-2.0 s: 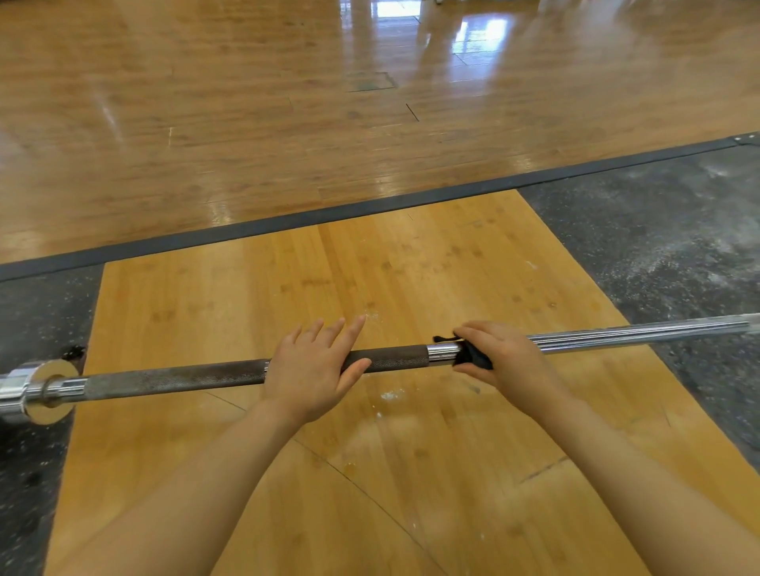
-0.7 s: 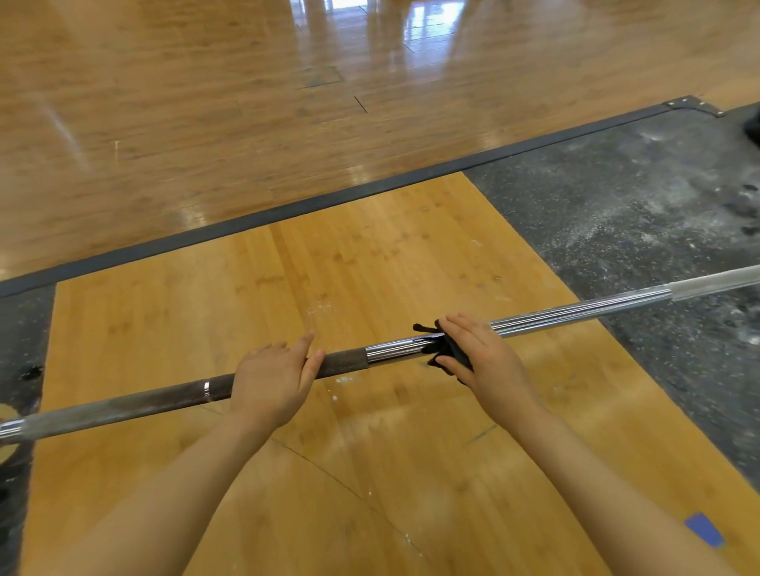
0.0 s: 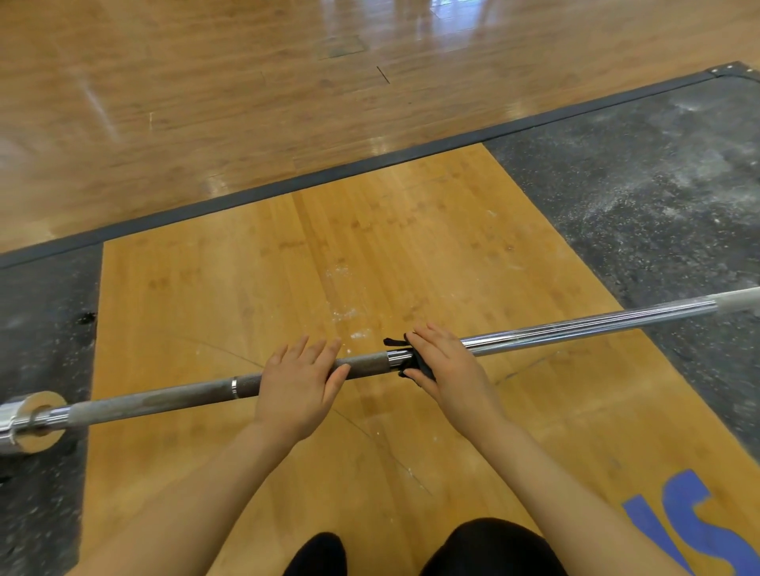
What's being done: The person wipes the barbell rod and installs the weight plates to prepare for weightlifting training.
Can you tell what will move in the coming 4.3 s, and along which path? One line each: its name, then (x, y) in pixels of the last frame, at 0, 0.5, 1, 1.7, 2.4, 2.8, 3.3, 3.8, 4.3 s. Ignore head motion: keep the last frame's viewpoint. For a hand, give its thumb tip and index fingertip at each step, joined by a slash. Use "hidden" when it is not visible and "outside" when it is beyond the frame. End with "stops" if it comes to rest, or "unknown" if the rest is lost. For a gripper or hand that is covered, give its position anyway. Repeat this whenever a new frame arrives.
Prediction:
steel barbell with black plates: (560, 330) (577, 377) (589, 394) (586, 387) (587, 395) (591, 409) (604, 459) (627, 537) outside
black wiping cloth: (419, 361) (413, 408) (484, 410) (469, 407) (461, 416) (463, 420) (475, 462) (487, 527) (495, 564)
left hand: (342, 364)/(337, 337) (331, 393)/(329, 372) (333, 418)/(330, 384) (331, 411)/(325, 379) (333, 415)/(327, 385) (333, 423)/(329, 387) (339, 474)/(330, 426) (357, 569)/(337, 503) outside/(338, 556)
right hand: (409, 373)/(413, 335) (397, 421)/(397, 379) (474, 429)/(472, 389) (453, 412)/(457, 383) (457, 405)/(460, 393) (462, 406)/(463, 394) (474, 448)/(476, 430) (488, 516)/(489, 487) (493, 540)/(488, 509)

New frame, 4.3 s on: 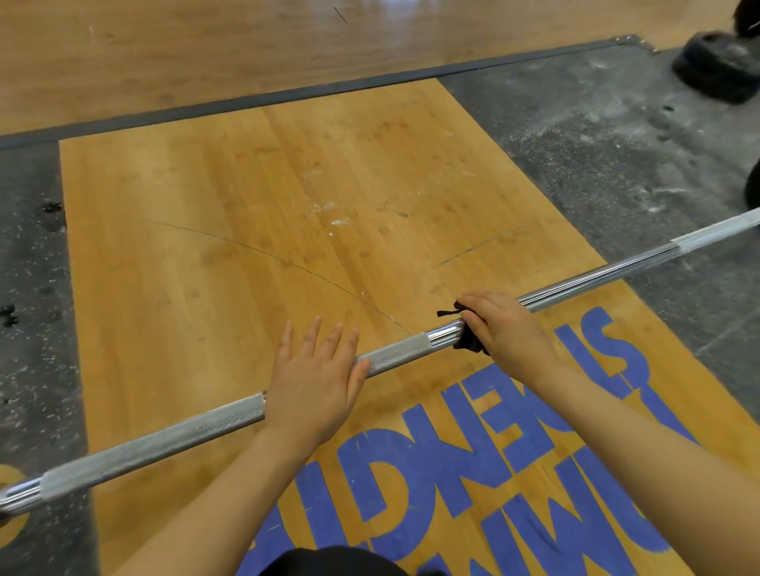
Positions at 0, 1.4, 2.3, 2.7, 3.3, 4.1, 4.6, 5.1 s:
steel barbell with black plates: (568, 289) (569, 290) (574, 294) (578, 309) (598, 335) (595, 321) (584, 302) (574, 286)
black wiping cloth: (469, 331) (487, 326) (487, 331) (495, 346) (481, 391) (497, 366) (522, 335) (509, 318)
left hand: (363, 359)/(346, 344) (372, 367)/(352, 353) (391, 356)/(386, 329) (406, 386)/(398, 353) (427, 433)/(402, 374) (421, 415)/(398, 368) (414, 389)/(388, 357) (402, 362)/(370, 343)
right hand: (468, 311)/(462, 298) (481, 293)/(482, 315) (481, 304)/(475, 312) (493, 313)/(483, 317) (475, 362)/(471, 365) (492, 337)/(486, 334) (512, 306)/(507, 303) (510, 299)/(501, 290)

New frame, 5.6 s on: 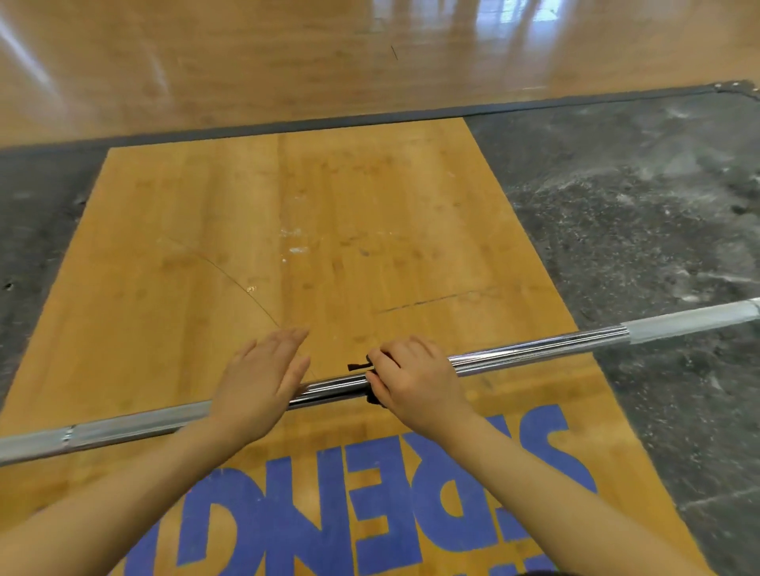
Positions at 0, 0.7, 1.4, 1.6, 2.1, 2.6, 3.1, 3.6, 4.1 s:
steel barbell with black plates: (463, 365) (478, 370) (467, 367) (463, 370) (457, 372) (451, 358) (440, 335) (430, 305) (420, 276)
black wiping cloth: (373, 382) (499, 367) (516, 360) (530, 358) (532, 359) (503, 357) (471, 343) (443, 308) (411, 282)
left hand: (309, 349)/(308, 325) (335, 363)/(321, 352) (331, 357)/(317, 349) (348, 365)/(329, 339) (392, 421)/(397, 376) (389, 400)/(392, 357) (385, 373)/(387, 333) (383, 339)/(379, 298) (381, 304)/(366, 266)
right hand: (372, 363)/(378, 355) (510, 347)/(508, 337) (528, 336)/(520, 332) (541, 335)/(533, 332) (541, 336)/(534, 325) (515, 338)/(509, 322) (476, 325)/(475, 308) (446, 300)/(448, 277) (416, 283)/(417, 256)

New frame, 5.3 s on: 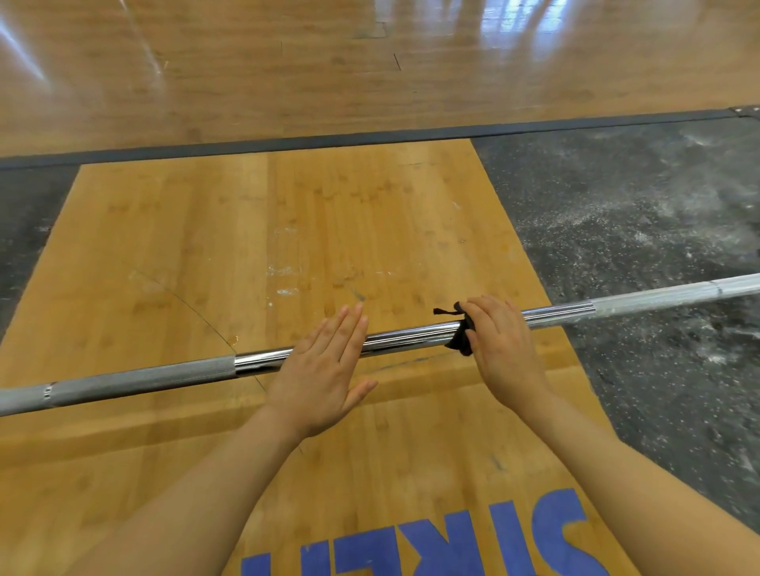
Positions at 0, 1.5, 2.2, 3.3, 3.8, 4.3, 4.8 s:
steel barbell with black plates: (424, 336) (426, 309) (409, 265) (396, 213) (396, 216) (393, 213) (389, 199)
black wiping cloth: (463, 333) (452, 312) (441, 263) (430, 214) (398, 222) (449, 210) (444, 197)
left hand: (375, 374)/(357, 322) (358, 345)/(330, 305) (340, 292)/(323, 265) (331, 213)/(313, 199) (330, 219)/(316, 206) (330, 216)/(314, 202) (328, 199)/(313, 191)
right hand: (474, 330)/(467, 307) (458, 308)/(453, 295) (443, 248)/(438, 236) (440, 215)/(441, 192) (397, 221)/(407, 203) (450, 208)/(453, 194) (445, 193)/(447, 184)

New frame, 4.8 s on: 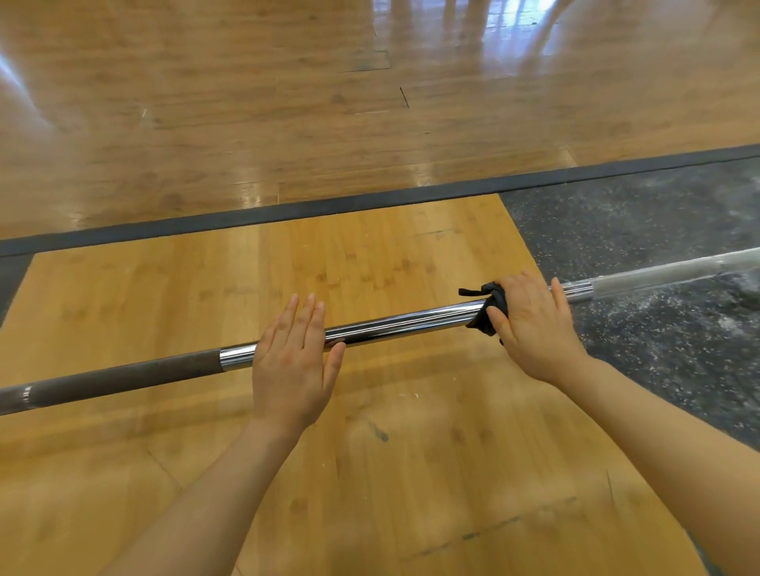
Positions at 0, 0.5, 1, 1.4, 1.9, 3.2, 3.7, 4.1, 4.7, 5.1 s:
steel barbell with black plates: (419, 321) (411, 281) (405, 258) (405, 250) (401, 249) (415, 266) (404, 276) (410, 283) (413, 306) (423, 334)
black wiping cloth: (490, 310) (473, 273) (402, 260) (385, 252) (396, 247) (519, 249) (489, 259) (529, 261) (546, 281) (551, 307)
left hand: (338, 334)/(317, 309) (332, 274)/(315, 280) (321, 250)/(312, 272) (321, 238)/(311, 266) (322, 236)/(309, 259) (366, 238)/(343, 243) (365, 248)/(346, 242) (367, 255)/(349, 243) (380, 280)/(358, 260) (390, 311)/(368, 285)
right hand: (493, 309)/(493, 290) (477, 268)/(475, 256) (406, 265)/(405, 233) (387, 266)/(392, 234) (394, 266)/(397, 225) (529, 235)/(520, 230) (493, 249)/(492, 238) (534, 253)/(532, 237) (553, 279)/(552, 256) (558, 305)/(563, 271)

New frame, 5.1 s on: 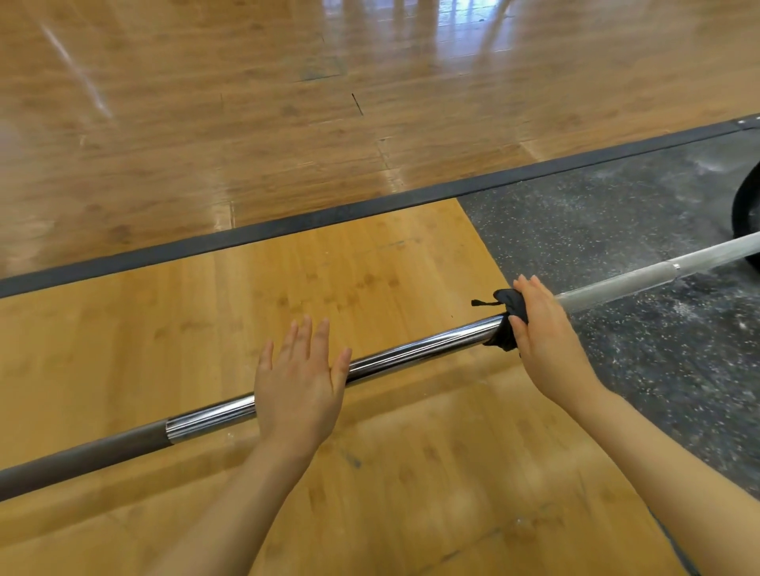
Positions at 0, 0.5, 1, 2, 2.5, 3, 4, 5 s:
steel barbell with black plates: (382, 361) (395, 405) (397, 449) (412, 472) (410, 467) (407, 470) (436, 507) outside
black wiping cloth: (508, 319) (491, 372) (422, 438) (520, 426) (526, 420) (524, 423) (548, 462) outside
left hand: (343, 346)/(322, 316) (367, 406)/(331, 373) (355, 444)/(331, 410) (361, 478)/(341, 426) (406, 405)/(385, 366) (398, 424)/(385, 391) (456, 535)/(450, 472) outside/(418, 565)
right hand: (514, 317)/(516, 282) (497, 367)/(486, 334) (417, 426)/(417, 414) (524, 393)/(514, 383) (533, 385)/(522, 373) (527, 388)/(520, 387) (562, 439)/(556, 439) outside/(492, 557)

